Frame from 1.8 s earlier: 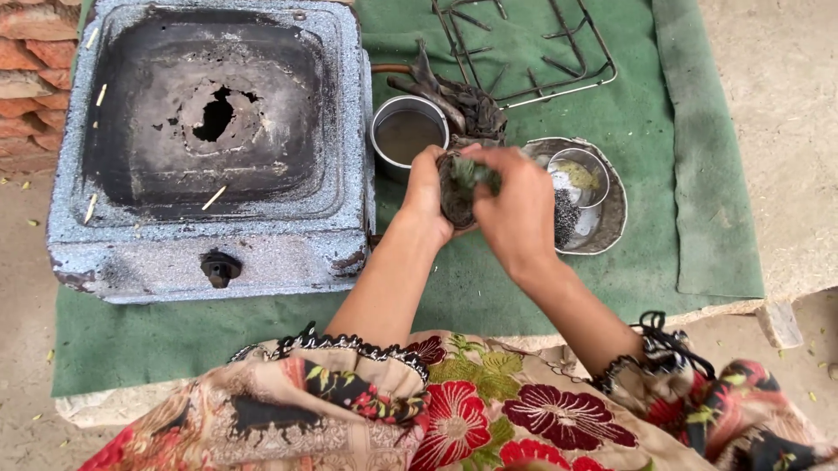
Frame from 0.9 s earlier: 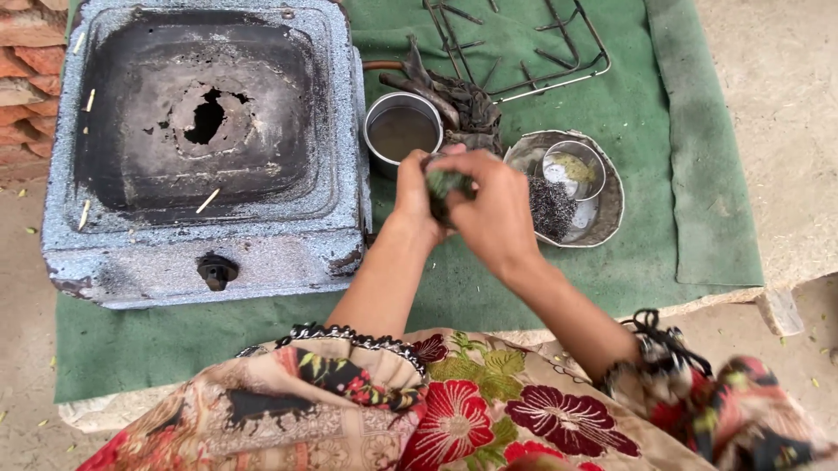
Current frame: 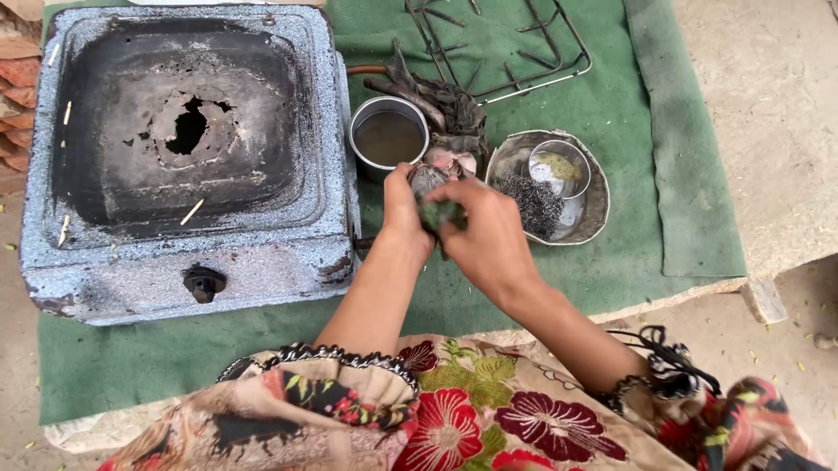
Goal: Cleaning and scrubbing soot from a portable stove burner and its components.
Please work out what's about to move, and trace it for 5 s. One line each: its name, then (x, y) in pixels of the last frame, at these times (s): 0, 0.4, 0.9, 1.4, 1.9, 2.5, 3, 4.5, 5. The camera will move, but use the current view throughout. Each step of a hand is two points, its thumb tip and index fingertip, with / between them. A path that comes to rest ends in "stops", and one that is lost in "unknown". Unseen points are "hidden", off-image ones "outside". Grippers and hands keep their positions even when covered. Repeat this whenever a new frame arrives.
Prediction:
round black burner cap: (431, 194) (428, 197) (433, 196) (458, 193) (456, 176) (448, 196) (439, 194) (469, 209) (444, 211)
green scouring pad: (444, 212) (441, 199) (455, 200) (520, 169) (479, 199) (479, 206) (467, 205) (492, 191) (482, 188)
left hand: (408, 163)/(445, 162) (411, 160)/(447, 163) (416, 154)/(446, 160) (452, 162)/(441, 162) (446, 139)/(438, 153) (432, 154)/(425, 166) (414, 151)/(408, 170) (447, 156)/(479, 171) (425, 154)/(475, 174)
right hand: (451, 222)/(432, 198) (449, 210)/(427, 183) (464, 206)/(450, 185) (517, 160)/(530, 144) (474, 172)/(471, 177) (464, 185)/(463, 191) (450, 186)/(446, 195) (486, 175)/(503, 170) (458, 183)/(467, 176)

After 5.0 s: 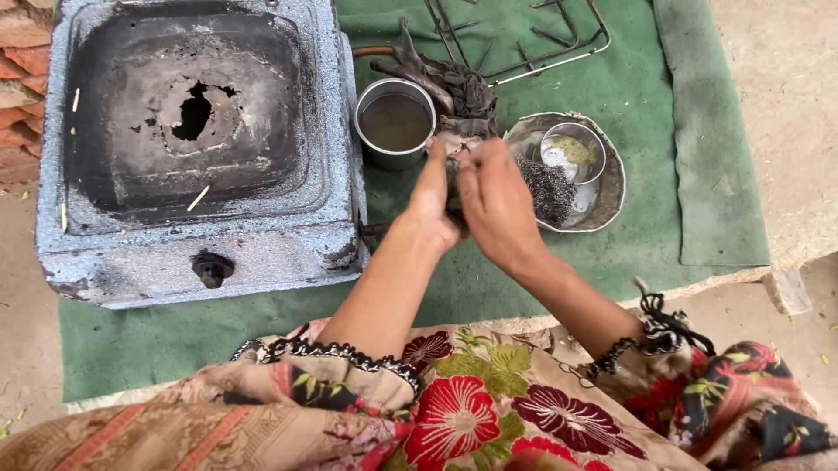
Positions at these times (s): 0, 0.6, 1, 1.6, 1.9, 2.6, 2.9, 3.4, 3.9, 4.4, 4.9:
round black burner cap: (454, 196) (480, 199) (435, 173) (403, 144) (417, 148) (412, 132) (416, 134) (420, 130) (420, 130) (417, 138) (412, 135)
green scouring pad: (492, 172) (481, 168) (566, 138) stops
dented shallow metal dish: (563, 173) (563, 173) (558, 178) (512, 106) stops
left hand: (434, 138)/(486, 157) (463, 135)/(509, 161) (425, 130)/(438, 139) (386, 117)/(387, 113) (399, 114)/(389, 116) (391, 110)/(405, 109) (384, 107)/(406, 110) (393, 114)/(408, 120) (401, 121)/(412, 119) (402, 126)/(407, 129) (392, 109)/(409, 121)
right hand: (467, 167)/(476, 160) (496, 123)/(502, 123) (617, 124)/(647, 147) (396, 123)/(386, 125) (391, 131)/(398, 137) (409, 105)/(392, 108) (418, 113)/(392, 104) (433, 119)/(439, 117) (422, 115)/(432, 105) (423, 142)/(422, 137) (421, 137)/(417, 131)

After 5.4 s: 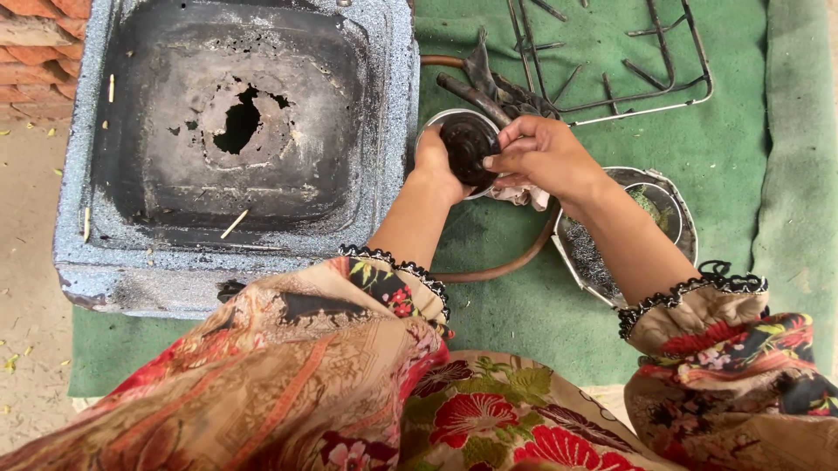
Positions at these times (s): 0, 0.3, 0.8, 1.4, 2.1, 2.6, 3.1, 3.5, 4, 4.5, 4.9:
round black burner cap: (469, 149) (474, 151) (462, 145) (461, 132) (460, 115) (450, 97) (466, 104) (498, 133) (593, 135) (583, 183) hidden
dark grey rag: (513, 97) (513, 97) (513, 97) (532, 127) (531, 118) (475, 159) (492, 143) (537, 223) (607, 258) (596, 328) (585, 364)
left hand: (436, 126)/(477, 129) (460, 121)/(458, 134) (460, 143)/(434, 127) (452, 167)/(450, 143) (452, 131)/(444, 112) (461, 101)/(458, 94) (481, 101)/(474, 95) (483, 125)/(487, 123) (499, 178)/(524, 203) (528, 151)/(538, 156) (513, 149)/(499, 166)
right hand: (490, 163)/(500, 148) (499, 153)/(502, 144) (511, 167)/(502, 165) (537, 162)/(568, 150) (565, 66)/(580, 82) (473, 59)/(481, 64) (536, 41)/(501, 69) (569, 122)/(522, 118) (633, 129)/(586, 126) (641, 159)/(580, 157) (603, 163)/(577, 130)

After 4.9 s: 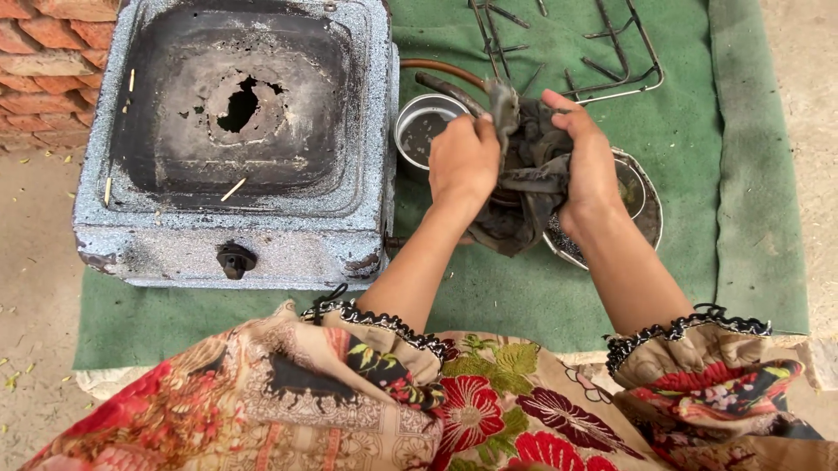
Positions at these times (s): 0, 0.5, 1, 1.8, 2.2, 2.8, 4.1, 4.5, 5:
round black burner cap: hidden hidden hidden hidden hidden hidden hidden (488, 164) (467, 166)
dark grey rag: (524, 177) (527, 159) (507, 182) (497, 187) (484, 169) (498, 200) (494, 189) (557, 187) (490, 179)
left hand: (490, 118)/(482, 139) (488, 121)/(482, 148) (479, 108)/(478, 134) (453, 115)/(473, 145) (414, 136)/(445, 152) (428, 117)/(451, 155) (463, 130)/(511, 156) (469, 127)/(494, 141) (454, 127)/(485, 129)
right hand: (564, 113)/(542, 93) (579, 95)/(563, 86) (528, 108)/(513, 128) (508, 115)/(492, 121) (506, 116)/(504, 133) (503, 119)/(499, 132) (505, 141)/(504, 161) (618, 132)/(590, 134) (490, 194)/(485, 161)

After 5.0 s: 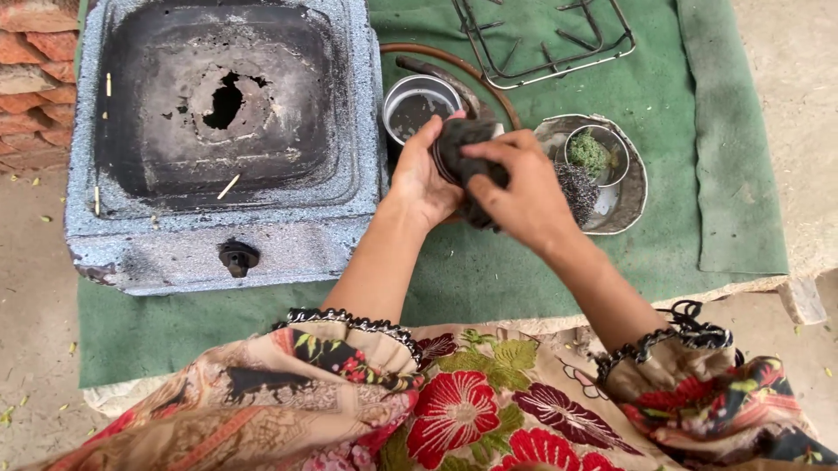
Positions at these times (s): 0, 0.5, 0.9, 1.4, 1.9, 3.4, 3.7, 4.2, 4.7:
round black burner cap: (452, 154) (450, 158) (450, 163) (448, 167) (461, 176) (483, 157) (489, 162) (465, 151) (474, 153)
dark grey rag: (477, 164) (469, 164) (466, 193) (466, 205) (522, 195) (491, 198) (506, 196) (473, 186) (499, 190)
left hand: (435, 117)/(466, 116) (445, 120)/(467, 121) (434, 137)/(455, 129) (435, 131)/(463, 133) (452, 140)/(460, 149) (476, 120)/(471, 138) (475, 120)/(459, 143) (450, 113)/(443, 133) (469, 116)/(452, 135)
right hand: (478, 179)/(470, 147) (470, 161)/(471, 136) (460, 180)/(486, 175) (459, 178)/(457, 160) (554, 146)/(537, 151) (503, 144)/(501, 148) (511, 132)/(515, 132) (477, 122)/(473, 130) (488, 120)/(496, 124)

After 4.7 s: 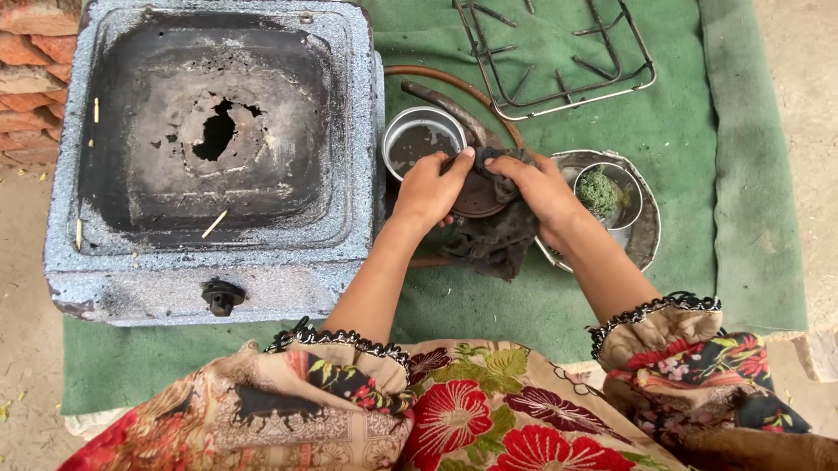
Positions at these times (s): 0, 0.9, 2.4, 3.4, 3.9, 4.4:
round black burner cap: (477, 187) (480, 182) hidden (490, 191) (493, 207) (496, 223)
dark grey rag: (500, 229) (487, 229) (504, 202) (528, 223) (514, 221) (517, 229)
left hand: (472, 151)/(454, 165) (472, 140)/(462, 157) (467, 167)/(459, 174) (445, 150)/(488, 156) (473, 175)/(500, 172) (489, 181)/(505, 187)
right hand: (492, 158)/(502, 157) (496, 158)/(487, 163) (489, 182)/(512, 167) (559, 175)/(533, 169) (503, 205)/(504, 176) (527, 175)/(538, 172)

